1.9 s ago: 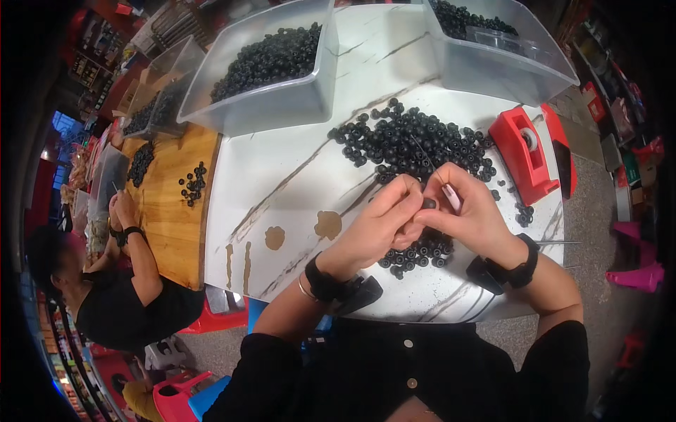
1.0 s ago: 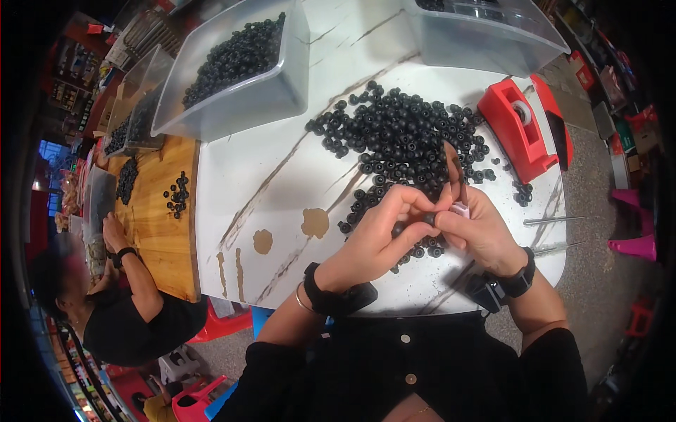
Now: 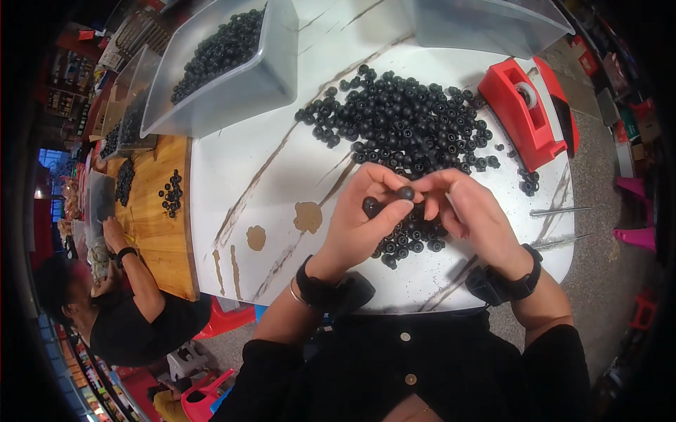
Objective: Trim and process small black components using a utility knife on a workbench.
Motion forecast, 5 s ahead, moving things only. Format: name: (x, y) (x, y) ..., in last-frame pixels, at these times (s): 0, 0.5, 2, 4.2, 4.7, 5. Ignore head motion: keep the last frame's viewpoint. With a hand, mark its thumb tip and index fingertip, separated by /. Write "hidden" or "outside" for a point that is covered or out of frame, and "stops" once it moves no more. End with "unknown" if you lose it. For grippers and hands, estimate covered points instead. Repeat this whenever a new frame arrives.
small knife with pale pink handle: (440, 181) (417, 202) (430, 180) (429, 182) (418, 197) (418, 200)
small round black component: (406, 194) (407, 191) (408, 212) hidden hidden hidden
left hand: (403, 205)/(402, 185) (402, 203)/(397, 189) (406, 219)/(400, 207) (404, 195)/(406, 176) (407, 199)/(402, 186) (403, 204)/(399, 188)
right hand: (449, 189)/(424, 187) (429, 219)/(415, 188) (428, 207)/(415, 195) (447, 188)/(422, 190) (434, 212)/(421, 188) (432, 216)/(420, 196)

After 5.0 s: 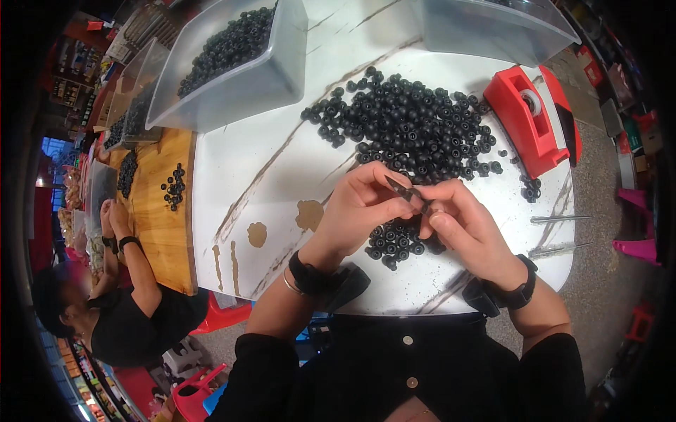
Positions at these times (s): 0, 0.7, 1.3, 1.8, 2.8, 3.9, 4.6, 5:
small knife with pale pink handle: (420, 203) (422, 210) (427, 194) (458, 178) (448, 185) (429, 197) (425, 201) (423, 207)
small round black component: (413, 195) (415, 202) (422, 214) hidden hidden hidden hidden hidden
small round black component: hidden hidden hidden hidden (408, 209) (417, 195) stops
left hand: (406, 206)/(402, 190) (406, 216)/(407, 196) (413, 223)/(410, 210) (342, 152)/(354, 148) (401, 214)/(401, 200) (415, 205)/(409, 194) (409, 203)/(404, 199) (409, 201)/(404, 196)
right hand: (434, 219)/(422, 198) (431, 222)/(423, 206) (432, 210)/(423, 199) (444, 204)/(438, 192) (428, 220)/(432, 204) (442, 205)/(426, 192) (435, 216)/(422, 193) (432, 222)/(419, 192)

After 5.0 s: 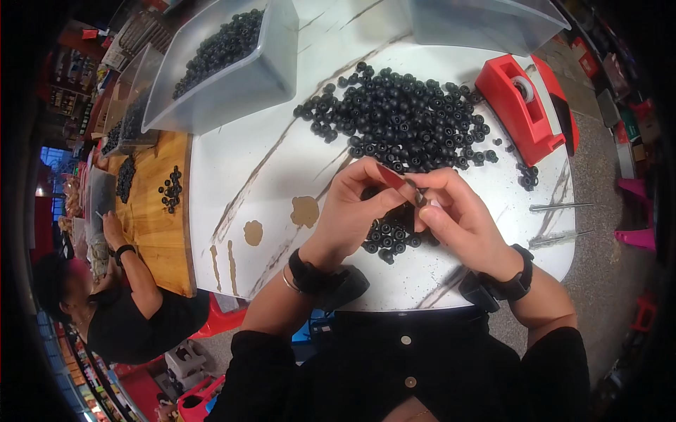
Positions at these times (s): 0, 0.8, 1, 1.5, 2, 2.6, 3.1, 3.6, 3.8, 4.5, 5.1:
small knife with pale pink handle: (417, 197) (420, 194) (424, 180) (441, 178) (438, 177) (436, 180) (426, 190) (419, 192) (417, 196) (438, 173) (450, 172)
small round black component: hidden hidden hidden hidden (359, 175) (416, 212) (408, 185) (413, 186) (412, 188) (407, 196) hidden
left hand: (403, 192)/(398, 187) (401, 196)/(397, 186) (403, 201)/(399, 191) (332, 143)/(351, 150) (357, 188)/(359, 172) (415, 225)/(416, 204) (406, 191)/(400, 180) (408, 191)/(399, 186) (407, 192)/(402, 188) (395, 203)/(390, 192) (305, 148)/(312, 119)
right hand: (427, 212)/(412, 182) (429, 206)/(414, 187) (425, 208)/(418, 193) (427, 208)/(420, 193) (425, 204)/(417, 193) (418, 216)/(429, 208) (431, 199)/(419, 189) (427, 208)/(419, 191) (428, 209)/(420, 196) (426, 195)/(417, 189) (434, 190)/(419, 191)

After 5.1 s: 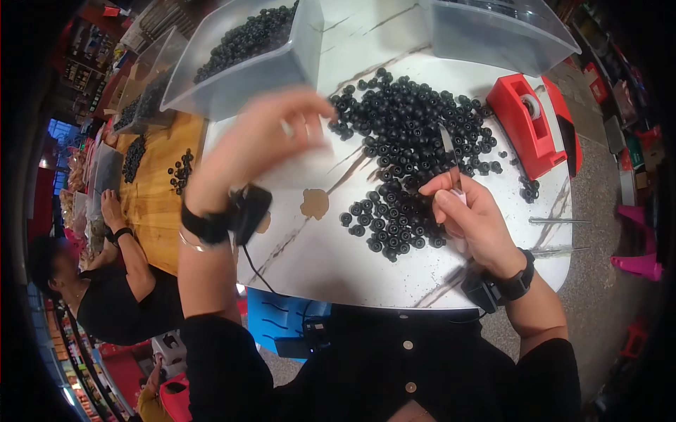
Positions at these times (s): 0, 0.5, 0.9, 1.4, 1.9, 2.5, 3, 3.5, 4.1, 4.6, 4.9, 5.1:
small knife with pale pink handle: (455, 177) (454, 179) (455, 175) (428, 190) (424, 196) (447, 180) (452, 171) (451, 175) (437, 189) (442, 192) (445, 186) (449, 181)
small round black component: hidden (354, 216) (412, 176) (418, 180) (415, 186) (426, 207) hidden hidden hidden hidden hidden hidden
small round black component: hidden hidden hidden hidden hidden hidden (381, 184) (400, 194) (422, 215) (423, 222) (419, 205) (408, 188)
left hand: (321, 143)/(330, 116) (351, 221)/(351, 211) (411, 190)/(417, 170) (414, 189)/(409, 173) (410, 194)/(408, 181) (420, 214)/(420, 195) (381, 190)/(378, 181) (399, 203)/(394, 190) (413, 233)/(423, 204) (426, 234)/(434, 210) (413, 215)/(424, 194) (407, 199)/(415, 181)
right hand: (439, 193)/(424, 193) (438, 193)/(425, 196) (457, 176)/(430, 181) (438, 201)/(427, 181) (433, 210)/(424, 189) (435, 195)/(427, 182) (439, 190)/(428, 184) (433, 201)/(427, 193) (427, 214)/(416, 208) (430, 219)/(423, 217) (435, 207)/(425, 210) (439, 199)/(421, 198)

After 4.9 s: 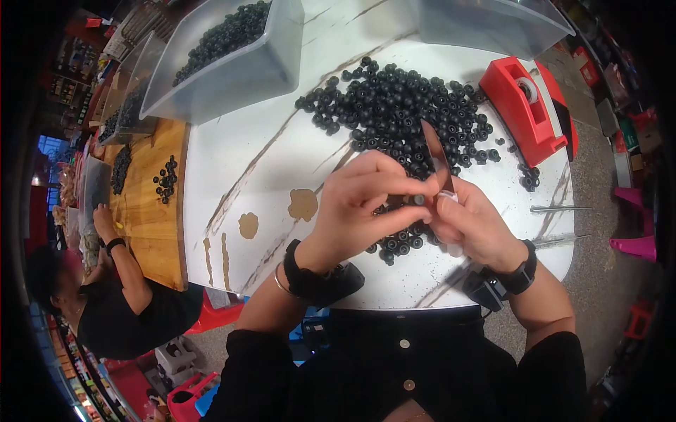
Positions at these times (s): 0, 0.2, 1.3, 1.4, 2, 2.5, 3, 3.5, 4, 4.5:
small knife with pale pink handle: (444, 177) (448, 172) (419, 188) (419, 188) (424, 185) (442, 175) (446, 173) (417, 198) (416, 199) (440, 164)
small round black component: (416, 199) (403, 182) (410, 175) (409, 176) (406, 182) (420, 200) (388, 172) (406, 181) (406, 186) hidden
left hand: (410, 211)/(421, 187) (403, 193)/(411, 173) (402, 182)/(396, 172) (399, 185)/(395, 175) (398, 189)/(396, 176) (413, 208)/(411, 199) (379, 171)/(383, 164) (392, 174)/(407, 174) (393, 176)/(406, 185) (331, 134)/(343, 143)
right hand: (433, 201)/(423, 204) (438, 192)/(418, 192) (430, 204)/(414, 174) (429, 203)/(415, 175) (435, 195)/(419, 179) (429, 201)/(423, 185) (452, 173)/(422, 168) (425, 213)/(412, 170) (420, 216)/(414, 181) (450, 180)/(431, 160)

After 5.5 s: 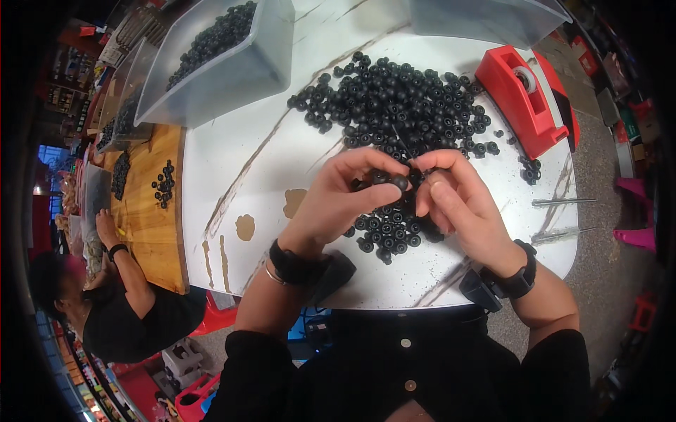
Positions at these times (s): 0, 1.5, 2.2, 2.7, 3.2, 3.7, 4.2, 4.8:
small knife with pale pink handle: (423, 173) (424, 175) (437, 164) (439, 167) (431, 172) (433, 168) (418, 180) (413, 185)
small round black component: (398, 184) (414, 200) hidden hidden hidden hidden hidden hidden
small round black component: hidden hidden (374, 167) (411, 194) (416, 197) (418, 197) (404, 181) (407, 180)
left hand: (395, 192)/(401, 173) (409, 209)/(407, 194) (374, 175)/(366, 165) (404, 202)/(402, 187) (412, 210)/(417, 190) (413, 210)/(411, 194) (403, 186)/(395, 176) (406, 186)/(397, 176)
right hand: (437, 184)/(419, 169) (423, 194)/(414, 179) (428, 188)/(417, 184) (425, 194)/(426, 193) (422, 194)/(426, 199) (426, 194)/(429, 200) (429, 192)/(416, 176) (426, 201)/(419, 178)

